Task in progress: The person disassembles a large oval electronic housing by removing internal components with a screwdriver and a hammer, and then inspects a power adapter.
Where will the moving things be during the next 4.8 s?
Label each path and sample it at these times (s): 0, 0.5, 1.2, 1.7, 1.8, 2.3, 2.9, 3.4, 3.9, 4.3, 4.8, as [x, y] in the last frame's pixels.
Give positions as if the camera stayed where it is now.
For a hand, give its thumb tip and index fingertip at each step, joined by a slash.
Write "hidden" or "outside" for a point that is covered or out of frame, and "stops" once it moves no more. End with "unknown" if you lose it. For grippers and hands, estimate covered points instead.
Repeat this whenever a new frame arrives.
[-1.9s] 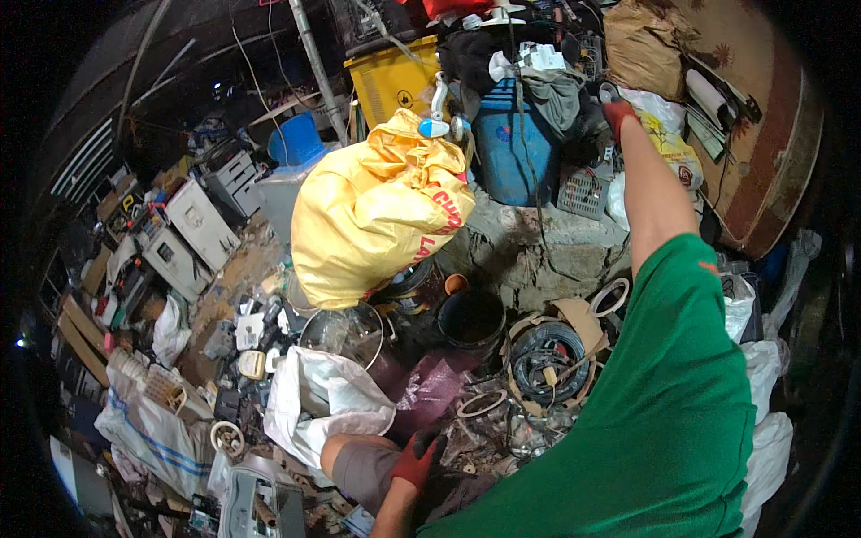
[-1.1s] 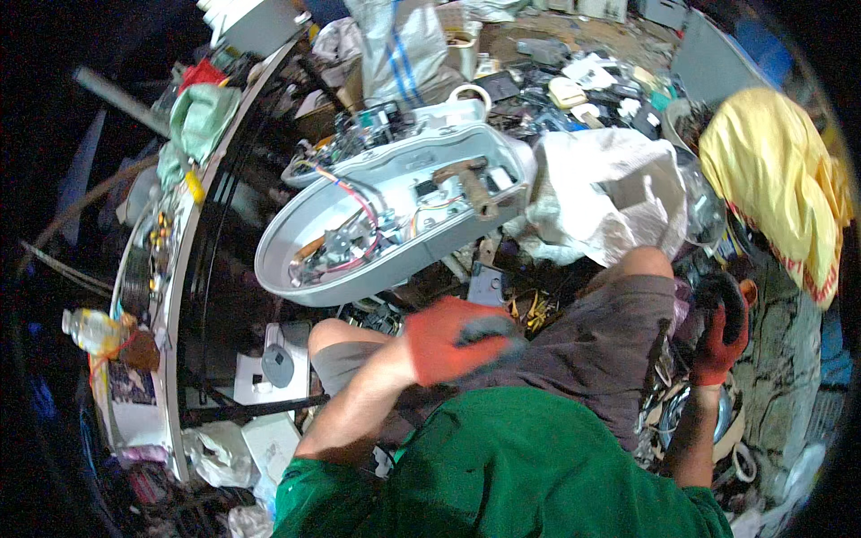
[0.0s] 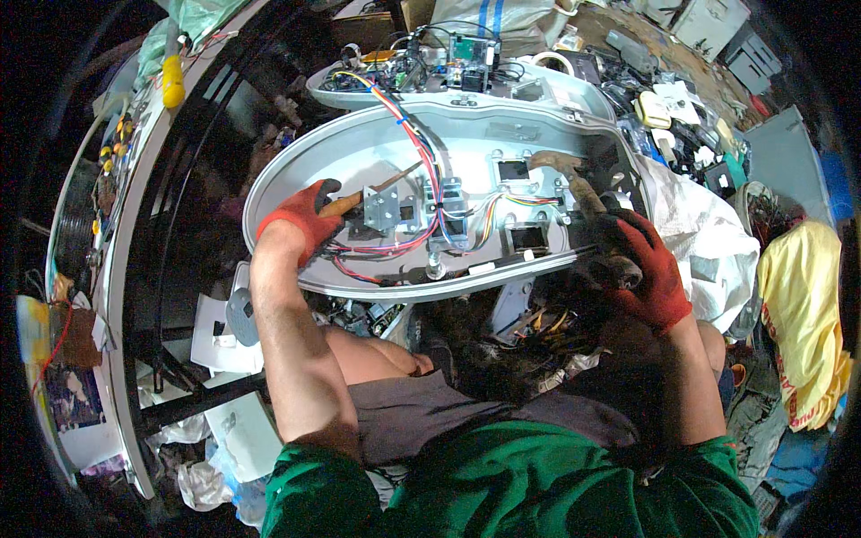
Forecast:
large gray oval housing: [441, 199] [444, 196] [444, 194] [436, 228] [437, 232] [404, 212] [398, 211] [398, 210] [437, 238] [460, 217] [455, 213]
wooden-handled screwdriver: [361, 198] [299, 168] [245, 203] [255, 206] [258, 200] [266, 197] [266, 206] [266, 215] [318, 190] [378, 218] [395, 200]
left hand: [338, 217]/[333, 188] [271, 145]/[264, 143] [205, 178]/[213, 163] [202, 205]/[207, 184] [216, 198]/[208, 181] [238, 193]/[217, 173] [230, 199]/[209, 183] [204, 209]/[207, 187] [329, 213]/[307, 181] [372, 240]/[372, 212] [380, 225]/[386, 180]
right hand: [620, 287]/[619, 219] [615, 271]/[629, 213] [614, 255]/[622, 216] [629, 258]/[636, 233] [631, 260]/[638, 235] [638, 285]/[646, 258] [637, 285]/[645, 258] [632, 271]/[639, 245] [631, 275]/[637, 248] [627, 268]/[622, 253] [615, 272]/[626, 235]

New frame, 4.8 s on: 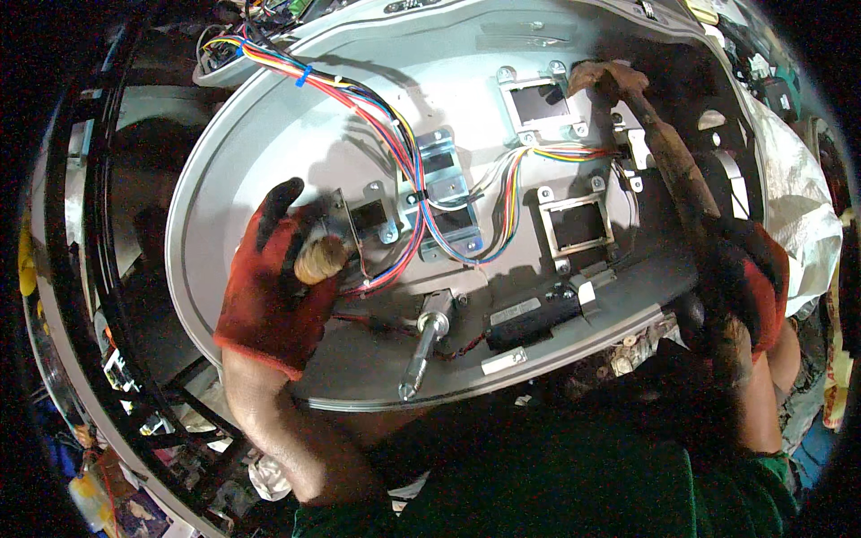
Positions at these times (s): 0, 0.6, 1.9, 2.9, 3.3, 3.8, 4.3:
large gray oval housing: [451, 195] [459, 192] [497, 180] [436, 158] stops
wooden-handled screwdriver: [321, 258] [311, 212] [230, 231] [269, 210] [275, 207] [238, 234] [223, 232]
rusty hammer: [686, 188] [667, 203] [655, 196] [681, 174] stops
metal bracket with camera module: [330, 222] [332, 216] [262, 221] [300, 206] [304, 200] [271, 222] [291, 222]
left hand: [332, 266]/[315, 192] [347, 257]/[312, 178] [275, 257]/[252, 194] [315, 250]/[276, 174] [320, 245]/[279, 172] [296, 256]/[255, 191] [259, 246]/[225, 209]
right hand: [706, 297]/[731, 242] [678, 289]/[718, 239] [672, 289]/[720, 230] [372, 251]/[365, 237] [378, 282]/[350, 258] [355, 274]/[401, 230] [344, 277]/[316, 179]

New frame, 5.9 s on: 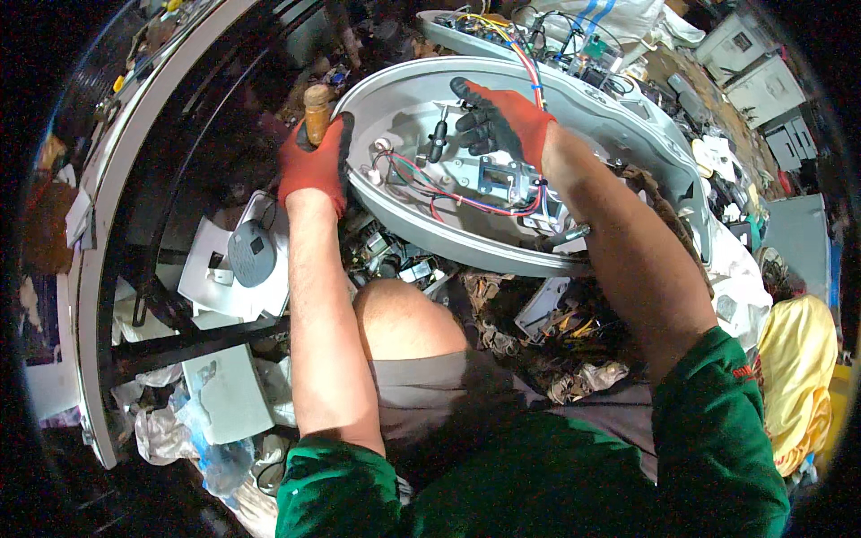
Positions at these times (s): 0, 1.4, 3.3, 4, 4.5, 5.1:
metal bracket with camera module: [479, 124] [477, 197] [490, 152] [473, 166] [473, 174] [459, 158]
right hand: [461, 82]/[457, 109] [482, 224]/[462, 192] [523, 184]/[498, 160] [491, 160]/[462, 114] [510, 183]/[470, 163] [495, 169]/[456, 138]

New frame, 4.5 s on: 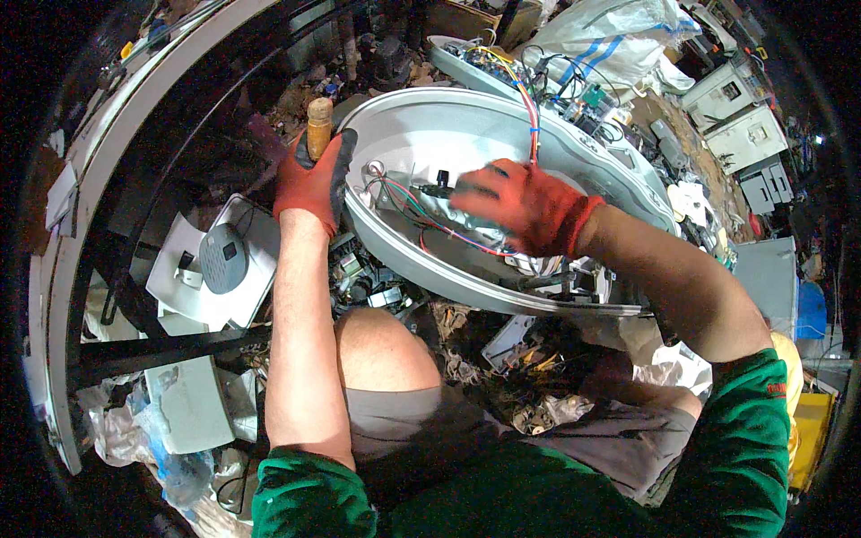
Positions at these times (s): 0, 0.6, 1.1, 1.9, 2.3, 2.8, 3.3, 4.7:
wooden-handled screwdriver: [319, 134] [325, 132] [321, 132] [322, 130] [323, 130] [318, 129] [300, 116] [468, 153]
metal bracket with camera module: [468, 210] [460, 194] [473, 219] [465, 200] [481, 223] [488, 186] [480, 173] [494, 164]
left hand: [342, 135]/[326, 129] [346, 133]/[321, 128] [345, 133]/[323, 127] [342, 133]/[327, 130] [344, 132]/[330, 129] [339, 134]/[318, 130] [331, 122]/[312, 100] [437, 153]/[436, 140]
right hand: [502, 223]/[467, 199] [492, 209]/[460, 174] [491, 230]/[482, 207] [485, 232]/[458, 207] [486, 220]/[486, 205] [504, 178]/[504, 147] [494, 172]/[465, 160] [507, 161]/[494, 134]

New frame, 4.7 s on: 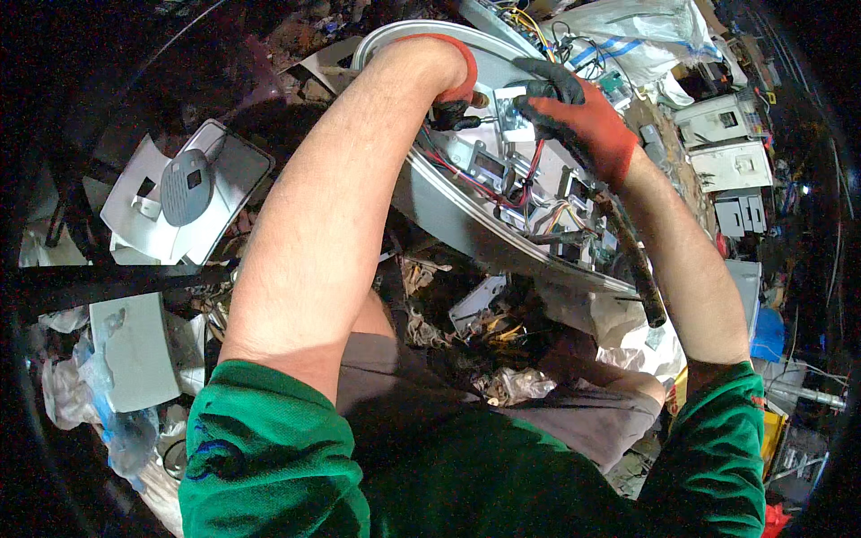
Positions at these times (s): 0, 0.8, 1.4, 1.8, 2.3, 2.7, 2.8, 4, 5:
wooden-handled screwdriver: [476, 100] [469, 97] [462, 97] [457, 98] [473, 42] outside [655, 134] [645, 201] [639, 197]
metal bracket with camera module: [511, 110] [508, 125] [499, 115] [487, 151] [489, 147] [655, 159] [708, 232] [687, 241] [687, 239]
left hand: [444, 92]/[443, 82] [447, 98]/[440, 80] [445, 101]/[435, 83] [439, 105]/[429, 88] [460, 57]/[455, 27] [581, 30]/outside [668, 181]/[647, 96] [649, 226]/[656, 178] [645, 220]/[652, 175]
right hand: [528, 109]/[515, 83] [536, 135]/[511, 112] [528, 119]/[526, 118] [509, 142]/[501, 105] [507, 163]/[495, 119] [633, 185]/[681, 131] [678, 247]/[738, 209] [685, 296]/[729, 273] [686, 299]/[735, 273]

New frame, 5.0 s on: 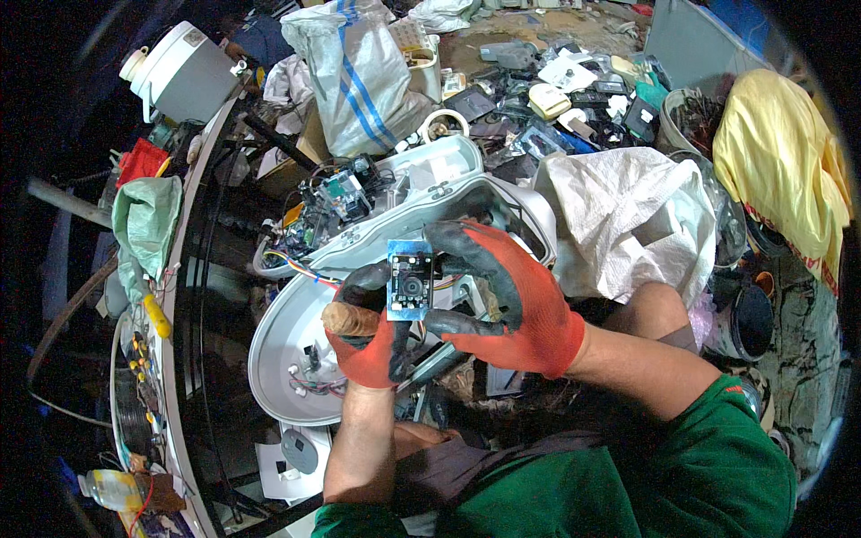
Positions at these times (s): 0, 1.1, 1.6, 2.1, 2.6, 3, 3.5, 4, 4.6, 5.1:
wooden-handled screwdriver: [354, 321] [347, 307] [396, 339] [435, 384] [426, 394] [375, 344] [368, 324] [351, 312] [352, 307] [361, 240]
metal bracket with camera module: [409, 280] [435, 262] [437, 271] [438, 281] [436, 282] [407, 276] [409, 272] [398, 267] [417, 265] [413, 236]
left hand: [389, 307]/[355, 277] [390, 287]/[369, 257] [415, 319]/[406, 285] [438, 344]/[433, 312] [435, 342]/[424, 325] [395, 323]/[381, 287] [401, 309]/[369, 275] [390, 295]/[377, 266] [393, 288]/[383, 250] [370, 244]/[363, 228]
right hand: [454, 333]/[459, 231] [453, 282]/[433, 240] [466, 258]/[439, 237] [455, 313]/[423, 263] [455, 315]/[420, 271] [461, 270]/[444, 247] [457, 299]/[458, 249] [455, 303]/[455, 235] [460, 281]/[447, 238] [452, 273]/[444, 193]

